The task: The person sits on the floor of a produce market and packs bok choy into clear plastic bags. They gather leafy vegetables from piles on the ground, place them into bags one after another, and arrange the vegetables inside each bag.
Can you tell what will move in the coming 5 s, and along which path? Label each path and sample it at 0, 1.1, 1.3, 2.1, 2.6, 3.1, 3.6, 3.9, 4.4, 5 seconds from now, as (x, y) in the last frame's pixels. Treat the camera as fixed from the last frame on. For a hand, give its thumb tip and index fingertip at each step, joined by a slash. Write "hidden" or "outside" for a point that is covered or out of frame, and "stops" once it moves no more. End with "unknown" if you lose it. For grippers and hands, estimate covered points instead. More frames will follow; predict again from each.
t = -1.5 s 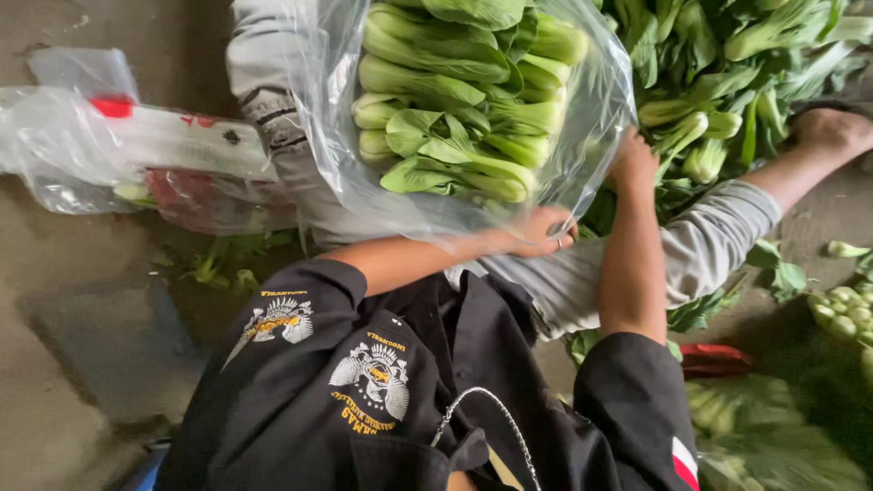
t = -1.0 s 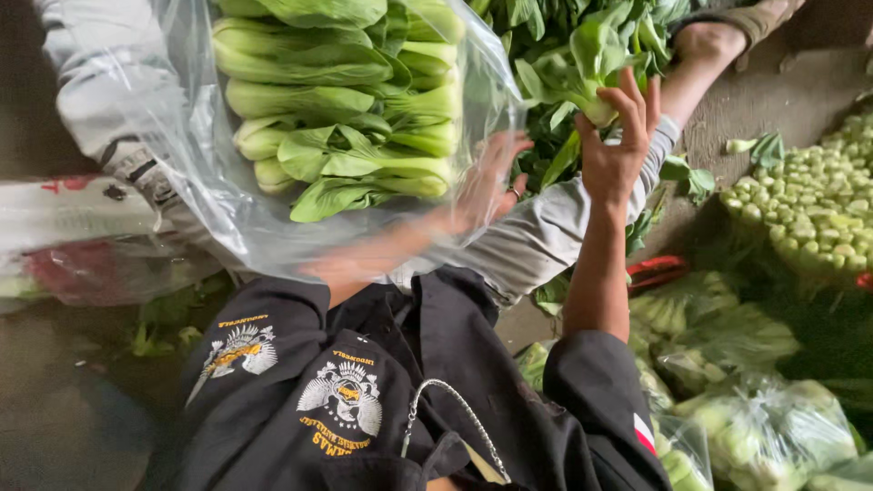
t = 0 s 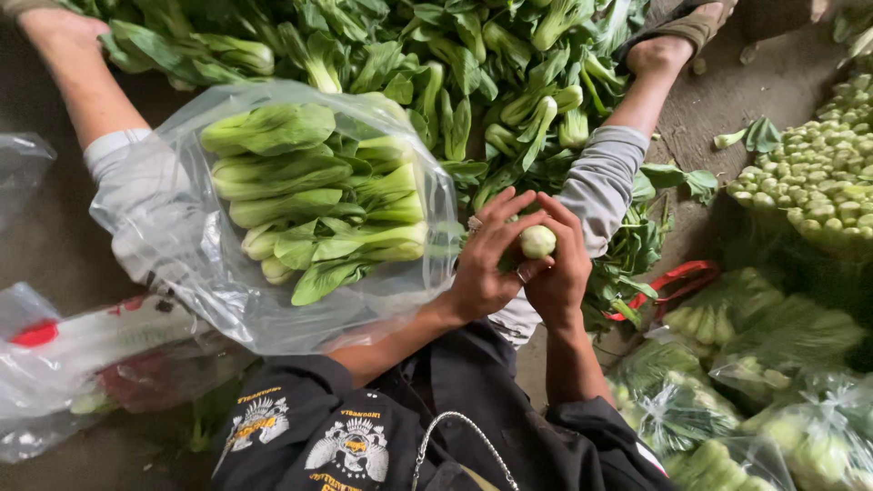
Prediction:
clear plastic bag of bok choy: (307, 205) (323, 206) (323, 191) (323, 191) (325, 193) (336, 175) (327, 185) (328, 207) (327, 211) (315, 199)
bok choy head: (536, 243) (357, 193) (385, 215) hidden hidden hidden hidden hidden hidden hidden
left hand: (555, 271)/(541, 217) (420, 237)/(417, 185) (413, 263)/(420, 194) (407, 235)/(412, 172) (389, 254)/(405, 218) (384, 242)/(401, 214) (384, 241)/(417, 207) (385, 257)/(399, 218) (352, 250)/(357, 192) (348, 242)/(364, 185)
right hand: (522, 240)/(537, 219) (460, 278)/(456, 278) (451, 282)/(440, 280) (427, 279)/(423, 275) (421, 286)/(424, 285) (421, 279)/(424, 279) (415, 282)/(417, 280) (561, 282)/(540, 273) (451, 130)/(475, 88) (479, 114)/(517, 79)

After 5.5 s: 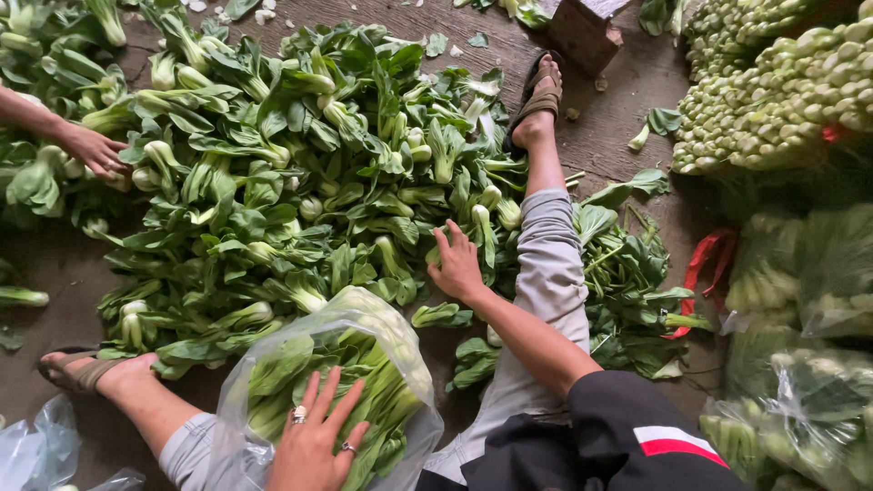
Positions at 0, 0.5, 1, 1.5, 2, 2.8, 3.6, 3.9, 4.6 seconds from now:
clear plastic bag of bok choy: (331, 396) (332, 412) (332, 412) (332, 412) (332, 412) (317, 421) (362, 402) (362, 402) (316, 408)
bok choy head: hidden hidden hidden hidden hidden hidden outside outside (339, 341)
left hand: (366, 427)/(362, 376) (299, 408)/(281, 392) (275, 442)/(267, 434) (291, 455)/(281, 447) (231, 482)/(200, 479) (154, 467)/(154, 489) outside outside (405, 332)/(374, 313)
right hand: (429, 265)/(438, 227) (454, 262)/(455, 227) (450, 237)/(456, 232) (416, 247)/(432, 220) (432, 248)/(454, 222) (436, 238)/(430, 217) outside (363, 347)/(354, 255) (390, 316)/(381, 309)

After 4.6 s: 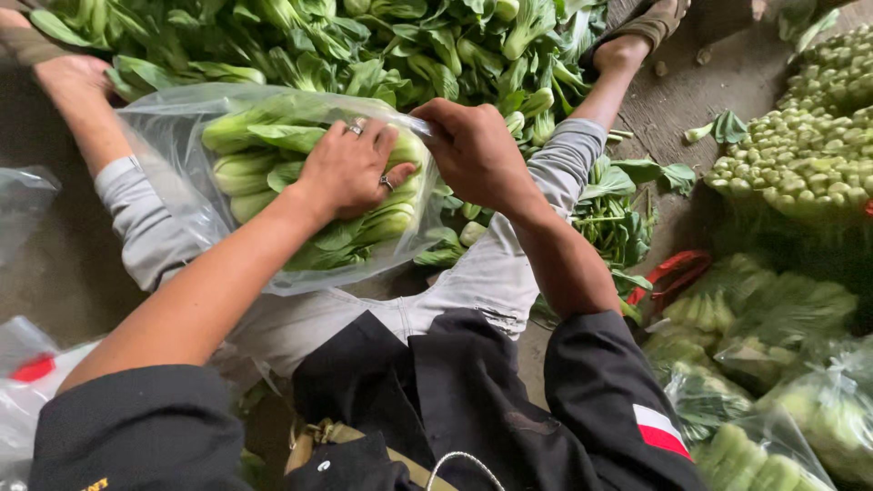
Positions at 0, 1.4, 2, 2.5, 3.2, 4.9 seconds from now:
clear plastic bag of bok choy: (300, 184) (288, 186) (309, 186) (279, 200) (316, 170) (298, 217)
bok choy head: hidden hidden (556, 26) (197, 226) (325, 116) hidden
left hand: (411, 170)/(387, 138) (375, 188)/(381, 151) (355, 191)/(354, 135) (270, 217)/(184, 159) (374, 133)/(371, 104) (76, 235)/(65, 217)

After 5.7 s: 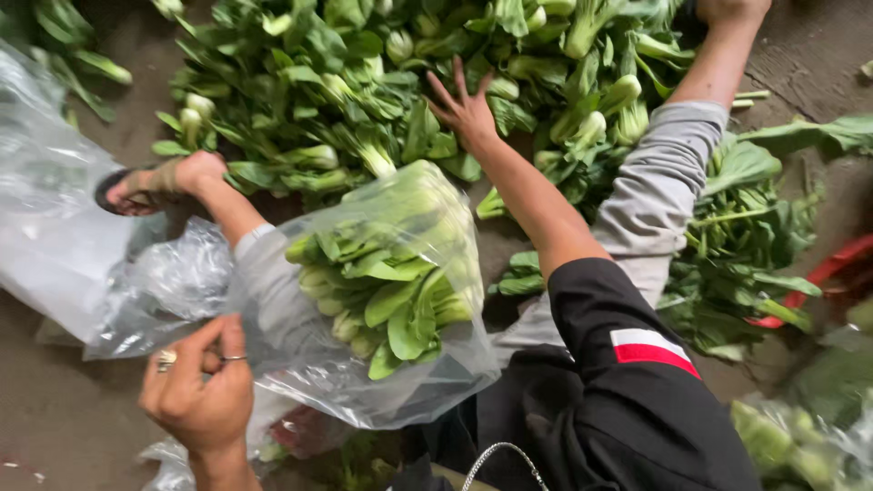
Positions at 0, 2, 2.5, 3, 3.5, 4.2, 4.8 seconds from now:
clear plastic bag of bok choy: (375, 286) (366, 304) stops
bok choy head: hidden hidden hidden (542, 221) (533, 254) (559, 253) (548, 274)
left hand: (234, 322)/(226, 325) outside outside (560, 231)/(548, 215) (559, 262)/(538, 240) (580, 264)/(560, 237) (569, 281)/(553, 259)

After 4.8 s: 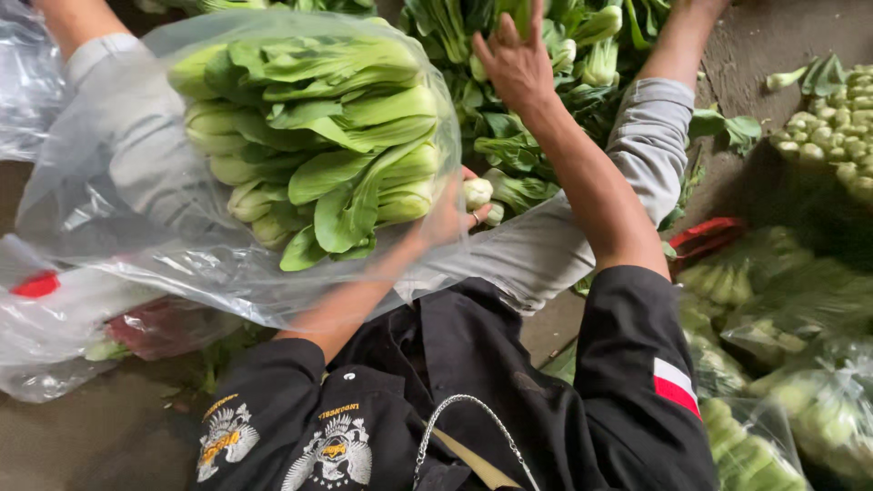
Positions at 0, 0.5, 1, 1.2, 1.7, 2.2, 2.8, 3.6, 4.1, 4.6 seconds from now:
clear plastic bag of bok choy: (293, 150) (293, 150) (293, 150) (293, 150) (293, 150) (293, 150) (293, 150) (280, 89) (303, 159) (303, 159)
bok choy head: (475, 195) (481, 172) (500, 165) (498, 149) (519, 159) (639, 196) (335, 53) (318, 118) hidden hidden
bok choy head: hidden hidden (553, 186) (545, 199) (518, 195) (651, 235) (364, 96) (348, 153) hidden hidden
left hand: (494, 206)/(483, 182) (503, 182)/(489, 140) (524, 174)/(518, 143) (512, 160)/(500, 127) (528, 186)/(526, 151) (578, 330)/(572, 261) (382, 302)/(336, 261) (438, 368)/(419, 310) (227, 162)/(96, 113) (146, 270)/(9, 220)
right hand: (491, 59)/(482, 38) (525, 54)/(536, 30) (556, 208)/(547, 160) (554, 221)/(550, 149) (505, 217)/(547, 130) (599, 224)/(668, 178) (401, 90)/(310, 30) (373, 173)/(295, 94) (364, 273)/(303, 204) outside

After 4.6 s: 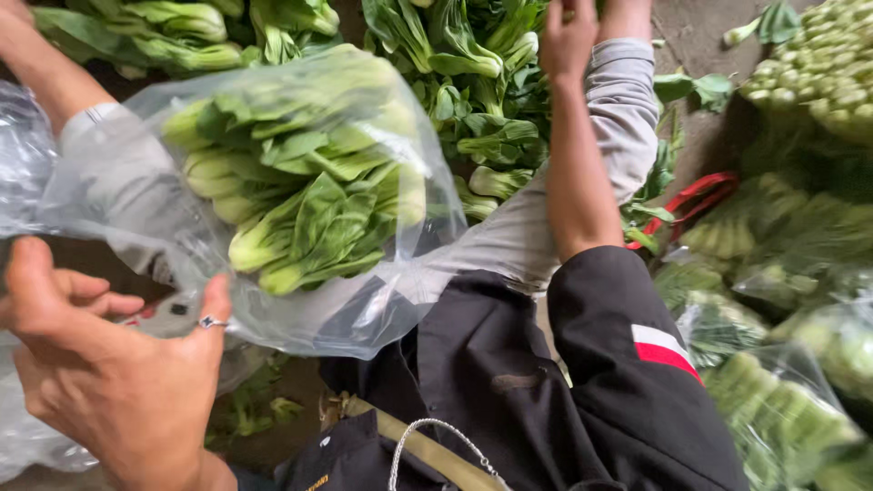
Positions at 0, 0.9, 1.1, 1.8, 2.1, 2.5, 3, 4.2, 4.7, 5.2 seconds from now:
clear plastic bag of bok choy: (293, 191) (293, 191) (293, 191) (293, 191) (293, 191) (293, 191) (293, 191) (336, 144) (350, 125) (343, 159)
bok choy head: hidden outside outside outside outside (310, 127) (326, 292) (241, 116) (283, 127) (276, 145)
bok choy head: hidden hidden hidden outside (542, 0) (452, 119) (408, 336) (278, 171) (319, 173) (289, 188)
left hand: (176, 309)/(64, 279) outside outside (15, 92)/outside (316, 0)/outside (426, 230)/(181, 30) (413, 353)/(321, 228) (176, 139)/(99, 136) (137, 173)/(137, 170) (139, 189)/(145, 185)
right hand: outside (389, 10)/outside outside outside outside (316, 162)/outside (445, 398)/(365, 156) (317, 216)/(232, 75) (282, 161)/(241, 124) (272, 215)/(214, 146)

